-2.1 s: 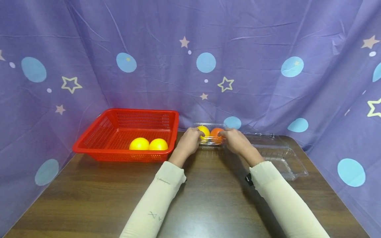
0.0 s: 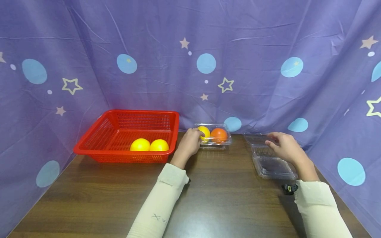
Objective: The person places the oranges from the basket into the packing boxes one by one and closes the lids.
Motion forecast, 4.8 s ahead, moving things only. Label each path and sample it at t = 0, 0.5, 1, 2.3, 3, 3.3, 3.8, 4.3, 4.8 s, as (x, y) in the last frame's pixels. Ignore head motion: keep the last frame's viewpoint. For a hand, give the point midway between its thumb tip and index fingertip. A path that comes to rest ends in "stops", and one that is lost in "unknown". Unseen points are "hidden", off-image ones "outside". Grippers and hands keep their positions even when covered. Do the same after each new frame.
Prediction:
clear plastic clamshell box: (273, 157) (273, 157) (273, 157) (273, 156) (272, 154) (273, 152) (272, 152) (266, 151) (255, 149)
right hand: (262, 139) (275, 141) (282, 141) (275, 148) (278, 149) (281, 149) (281, 148) (274, 147) (264, 145)

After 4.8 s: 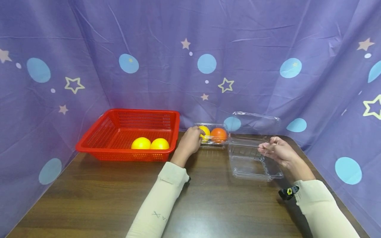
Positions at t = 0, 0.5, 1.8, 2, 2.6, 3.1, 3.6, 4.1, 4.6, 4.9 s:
clear plastic clamshell box: (254, 148) (240, 148) (215, 151) stops
left hand: (198, 137) (197, 133) (163, 131) (160, 134) (157, 139) (156, 144) (160, 144) (162, 145) (163, 143) (163, 139)
right hand: (263, 144) (250, 143) (228, 146) stops

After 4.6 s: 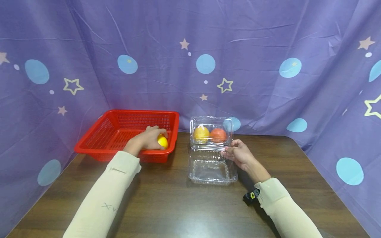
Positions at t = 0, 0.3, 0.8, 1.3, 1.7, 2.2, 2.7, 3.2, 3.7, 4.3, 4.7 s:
yellow orange: (161, 141) (161, 138) (164, 127) (173, 128) (182, 134) (194, 144) (203, 159) (204, 163) stops
left hand: (161, 143) (162, 140) (164, 129) (174, 129) (183, 134) (194, 147) (204, 162) stops

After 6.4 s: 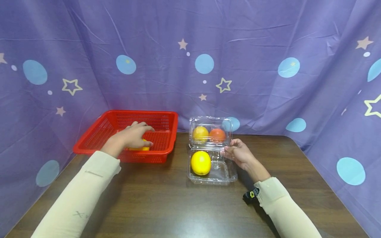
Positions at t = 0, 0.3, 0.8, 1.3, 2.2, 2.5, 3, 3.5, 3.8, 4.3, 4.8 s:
yellow orange: (142, 145) (142, 145) (142, 145) (144, 142) (147, 132) (153, 130) (169, 131) (185, 137) (195, 140) (210, 153) (222, 162)
left hand: (149, 139) (143, 143) (142, 146) (144, 145) (147, 134) (153, 132) (169, 133) (185, 139) (195, 143) (212, 155) (224, 164)

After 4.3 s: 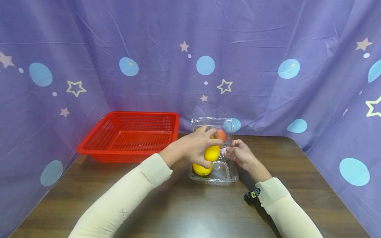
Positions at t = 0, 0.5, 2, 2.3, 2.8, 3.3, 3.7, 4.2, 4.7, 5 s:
yellow orange: (211, 153) (224, 162) (225, 168) (225, 168) (223, 167) stops
left hand: (213, 155) (225, 164) (225, 170) (226, 171) (226, 166) (217, 148) (207, 128) (193, 118) (190, 117) (190, 118)

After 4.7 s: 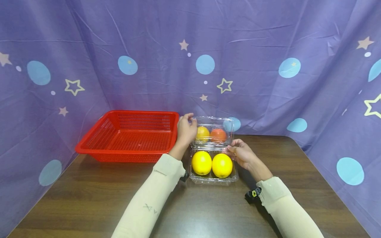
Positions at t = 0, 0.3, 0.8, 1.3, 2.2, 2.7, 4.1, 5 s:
clear plastic clamshell box: (213, 151) (213, 151) (213, 151) (213, 151) (214, 158) (213, 164) stops
left hand: (190, 116) (189, 118) (189, 119) (190, 122) (190, 139) (189, 157) (187, 174) (187, 174)
right hand: (226, 145) (225, 145) (228, 142) (231, 130) (233, 141) (233, 160) (230, 178) (230, 178)

